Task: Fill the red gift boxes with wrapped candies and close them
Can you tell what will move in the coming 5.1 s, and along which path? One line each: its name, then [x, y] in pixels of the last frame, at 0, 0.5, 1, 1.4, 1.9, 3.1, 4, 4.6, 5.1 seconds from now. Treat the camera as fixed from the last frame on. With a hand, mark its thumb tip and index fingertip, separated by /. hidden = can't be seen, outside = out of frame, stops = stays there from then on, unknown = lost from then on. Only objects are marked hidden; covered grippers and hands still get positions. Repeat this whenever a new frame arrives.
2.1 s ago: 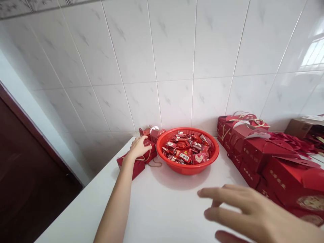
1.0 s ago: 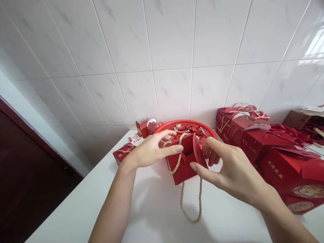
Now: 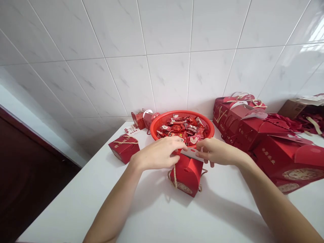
red gift box with rope handles: [186, 173] [185, 180] [185, 175] [185, 176] [184, 177] [179, 183] [180, 174] stops
left hand: [177, 157]/[187, 157] [183, 167]/[192, 167] [183, 197]/[194, 169] [181, 192]/[195, 164] [188, 175]/[195, 154] [171, 174]/[166, 163] [177, 147]/[178, 147] [178, 150]/[177, 149] [177, 150]/[175, 149]
right hand: [197, 154]/[203, 156] [197, 166]/[192, 176] [191, 187]/[182, 182] [186, 192]/[182, 183] [196, 176]/[202, 181] unknown

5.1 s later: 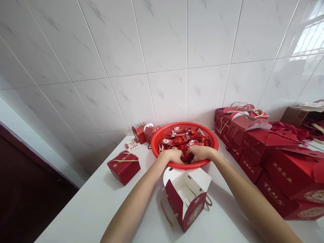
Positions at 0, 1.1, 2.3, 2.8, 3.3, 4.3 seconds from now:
handful of red wrapped candies: [187, 157] [190, 143] [183, 142] [183, 141] [185, 145] [181, 158]
left hand: [181, 167]/[179, 165] [188, 141]/[185, 138] [183, 133]/[184, 138] [182, 132]/[184, 134] [186, 132]/[189, 133] [180, 178]/[171, 179]
right hand: [193, 164]/[191, 162] [192, 132]/[193, 135] [187, 142]/[187, 137] [187, 142]/[186, 136] [187, 151]/[181, 141] [185, 156]/[177, 154]

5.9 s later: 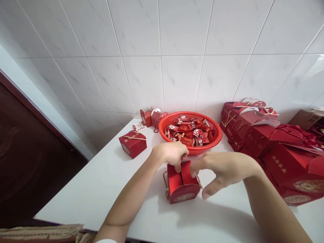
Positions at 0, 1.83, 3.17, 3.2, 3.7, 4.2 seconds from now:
red gift box with rope handles: [183, 182] [191, 176] [209, 144] [214, 139] [315, 97] hidden
left hand: [181, 176]/[180, 162] [182, 180]/[191, 164] [206, 142]/[210, 109] [205, 139]/[208, 107] [198, 134]/[200, 112] [191, 131]/[193, 112]
right hand: [202, 198]/[196, 182] [202, 172]/[195, 174] [220, 106]/[220, 105] [224, 99]/[225, 98] outside [282, 107]/[286, 106]

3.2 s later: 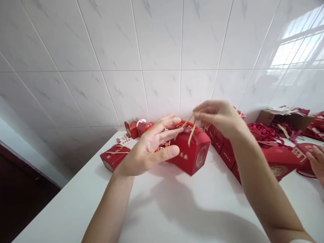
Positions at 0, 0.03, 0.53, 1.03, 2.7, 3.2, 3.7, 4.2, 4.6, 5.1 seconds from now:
red gift box with rope handles: [189, 150] [193, 145] [261, 103] hidden hidden hidden hidden hidden hidden hidden
red gift box with rope handles: [113, 158] [113, 158] [113, 158] [113, 158] [113, 158] [113, 158] [114, 173] [124, 176] [128, 170] [171, 179]
left hand: [180, 150]/[182, 120] [178, 147]/[181, 119] [174, 143]/[176, 123] [170, 141]/[171, 123] [164, 143]/[167, 128] [129, 136]/[126, 130] [129, 153]/[130, 147] [128, 155]/[133, 150] [136, 149]/[142, 149] [169, 151]/[177, 157]
right hand: [192, 116]/[193, 115] [196, 110]/[197, 109] [265, 73]/[270, 74] [244, 111]/[246, 110] unknown

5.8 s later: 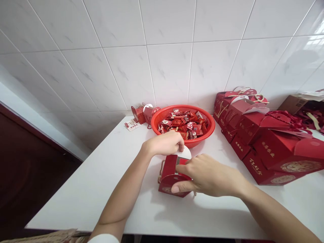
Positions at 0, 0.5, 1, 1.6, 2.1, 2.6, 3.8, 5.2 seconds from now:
red gift box with rope handles: [175, 175] [182, 178] [197, 168] [196, 176] [194, 174] [192, 163] stops
red and yellow snack packet: hidden hidden hidden hidden hidden hidden [184, 119] [192, 115]
left hand: [174, 148]/[181, 156] [176, 164]/[175, 158] [178, 175]/[173, 164] [193, 181]/[184, 163] [188, 183]/[179, 168] [182, 146]/[176, 145] [180, 130]/[179, 126] [179, 140]/[184, 133]
right hand: [171, 188]/[190, 185] [193, 178]/[199, 174] [211, 178]/[200, 151] [210, 178]/[202, 156] [212, 169]/[203, 155] [203, 140]/[208, 142] [186, 115]/[187, 117] [192, 115]/[195, 115]

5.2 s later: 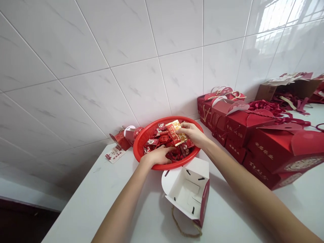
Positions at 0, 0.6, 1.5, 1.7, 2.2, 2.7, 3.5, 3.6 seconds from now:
left hand: [170, 162]/[175, 151] [171, 161]/[173, 157] [170, 157]/[172, 140] [171, 157]/[175, 144] [171, 155]/[176, 141] [169, 142]/[169, 139] [164, 136]/[166, 133] [161, 137]/[165, 133]

